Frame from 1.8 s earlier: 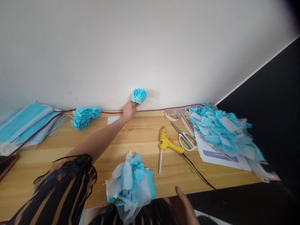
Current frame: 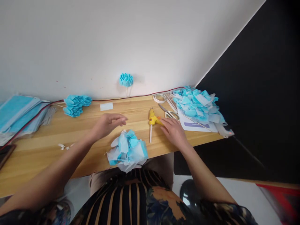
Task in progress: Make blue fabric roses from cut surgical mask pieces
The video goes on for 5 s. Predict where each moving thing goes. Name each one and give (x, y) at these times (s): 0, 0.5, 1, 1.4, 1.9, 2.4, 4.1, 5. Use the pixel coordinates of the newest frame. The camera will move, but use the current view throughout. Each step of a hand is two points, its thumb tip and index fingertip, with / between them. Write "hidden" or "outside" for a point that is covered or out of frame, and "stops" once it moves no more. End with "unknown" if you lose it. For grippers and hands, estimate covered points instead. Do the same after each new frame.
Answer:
yellow hot glue gun: (154, 119) (158, 114) (171, 108) (171, 108) (202, 116) (203, 123) (182, 126) (175, 125)
white-handled scissors: (168, 113) (168, 113) (168, 113) (168, 113) (168, 113) (168, 113) (163, 118) (160, 118)
small heap of blue and white mask pieces: (127, 151) (127, 151) (129, 152) (129, 151) (134, 150) (131, 141) (124, 143) (124, 143)
left hand: (127, 119)/(126, 124) (129, 134)/(131, 136) (127, 139)/(131, 140) (126, 140)/(131, 140) (129, 160)/(138, 149) (125, 147)/(131, 140) (157, 130)/(159, 129) (113, 121)/(116, 120)
right hand: (162, 126)/(159, 120) (162, 117)/(161, 114) (177, 107)/(169, 112) (169, 117)/(170, 115) (196, 126)/(197, 122) (199, 132)/(200, 129) (189, 128)/(184, 120) (164, 113)/(159, 107)

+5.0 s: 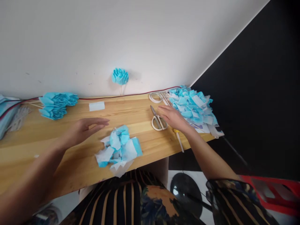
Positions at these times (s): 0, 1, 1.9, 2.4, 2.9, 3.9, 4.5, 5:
thin white tape roll: (156, 97) (154, 98) (152, 129) (150, 132) (152, 128) stops
left hand: (105, 126)/(109, 123) (97, 121)/(100, 118) (61, 122)/(68, 117) (54, 151)/(57, 147) (67, 199)/(70, 219) (64, 192)/(81, 192) unknown
right hand: (161, 114)/(156, 108) (156, 98)/(156, 99) (153, 136)/(153, 131) (150, 142)/(145, 136) (27, 127)/(20, 139) outside (143, 122)/(132, 123) (125, 104)/(123, 103)

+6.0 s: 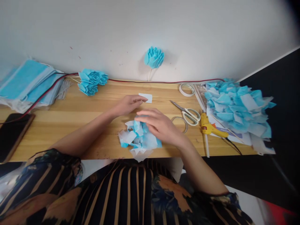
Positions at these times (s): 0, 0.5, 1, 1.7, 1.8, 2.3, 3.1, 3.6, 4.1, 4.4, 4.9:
blue and white mask square: hidden (153, 110) (152, 101) (151, 101) (150, 96) (153, 97) (153, 96) (154, 96) (157, 95) (160, 92) (152, 96)
left hand: (143, 102)/(147, 101) (140, 97)/(149, 97) (146, 113)/(152, 97) (144, 108)/(146, 94) (143, 105)/(143, 91) (144, 105)/(145, 94) (142, 103)/(141, 105) (145, 107)/(144, 89) (144, 110)/(144, 91) (143, 112)/(151, 93) (140, 94)/(145, 98)
right hand: (147, 122)/(134, 121) (155, 105)/(154, 105) (151, 94)/(151, 94) (158, 93)/(156, 93) (163, 90)/(159, 90) (149, 99)/(154, 108) (150, 98)/(151, 107) (151, 95)/(150, 104) (158, 91)/(155, 99) (160, 92)/(159, 94) (152, 96)/(151, 96)

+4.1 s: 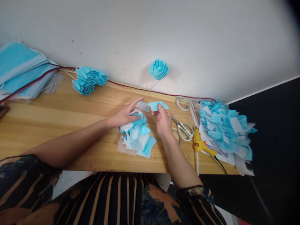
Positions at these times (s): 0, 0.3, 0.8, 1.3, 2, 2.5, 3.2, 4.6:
blue and white mask square: (157, 106) (160, 104) (152, 107) (141, 99) (146, 101) (145, 101) (150, 99) (144, 105)
left hand: (142, 119)/(143, 99) (141, 123)/(151, 103) (140, 103)/(143, 107) (139, 103)/(137, 106) (141, 107)/(136, 110) (139, 105)/(136, 110) (141, 105)/(142, 107) (140, 111)/(143, 94)
right hand: (158, 103)/(154, 110) (160, 103)/(159, 106) (152, 107)/(151, 106) (154, 105)/(144, 108) (147, 109)/(147, 112) (148, 108)/(148, 110) (153, 107)/(151, 106) (147, 110)/(142, 103)

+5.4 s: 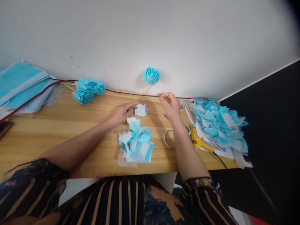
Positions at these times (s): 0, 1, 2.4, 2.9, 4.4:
blue and white mask square: (141, 110) (160, 103) (143, 113) (144, 116) (135, 111)
left hand: (134, 110)/(138, 105) (133, 105)/(135, 97) (139, 111)/(137, 113) (140, 113)/(140, 115) (132, 105)/(129, 105)
right hand: (160, 98)/(160, 99) (162, 103)/(163, 103) (146, 113)/(146, 103) (147, 111)/(145, 112) (141, 110)/(140, 102)

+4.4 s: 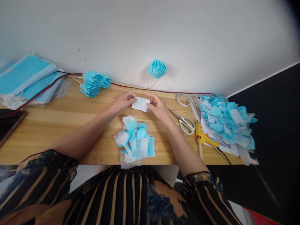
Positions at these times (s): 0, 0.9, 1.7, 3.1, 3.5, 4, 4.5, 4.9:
blue and white mask square: hidden hidden hidden (145, 110) (144, 111) (151, 105) (149, 108) (147, 107)
left hand: (137, 99)/(135, 99) (125, 88)/(126, 93) (138, 117)/(138, 119) (126, 136)/(131, 131) (140, 123)/(142, 119) (144, 131)/(140, 131) (147, 100)/(145, 109) (145, 106)/(139, 109)
right hand: (146, 104)/(146, 96) (141, 108)/(136, 104) (136, 110)/(139, 115) (149, 102)/(149, 109) (153, 101)/(151, 109) (161, 97)/(157, 103) (157, 101)/(154, 107) (156, 103)/(153, 98)

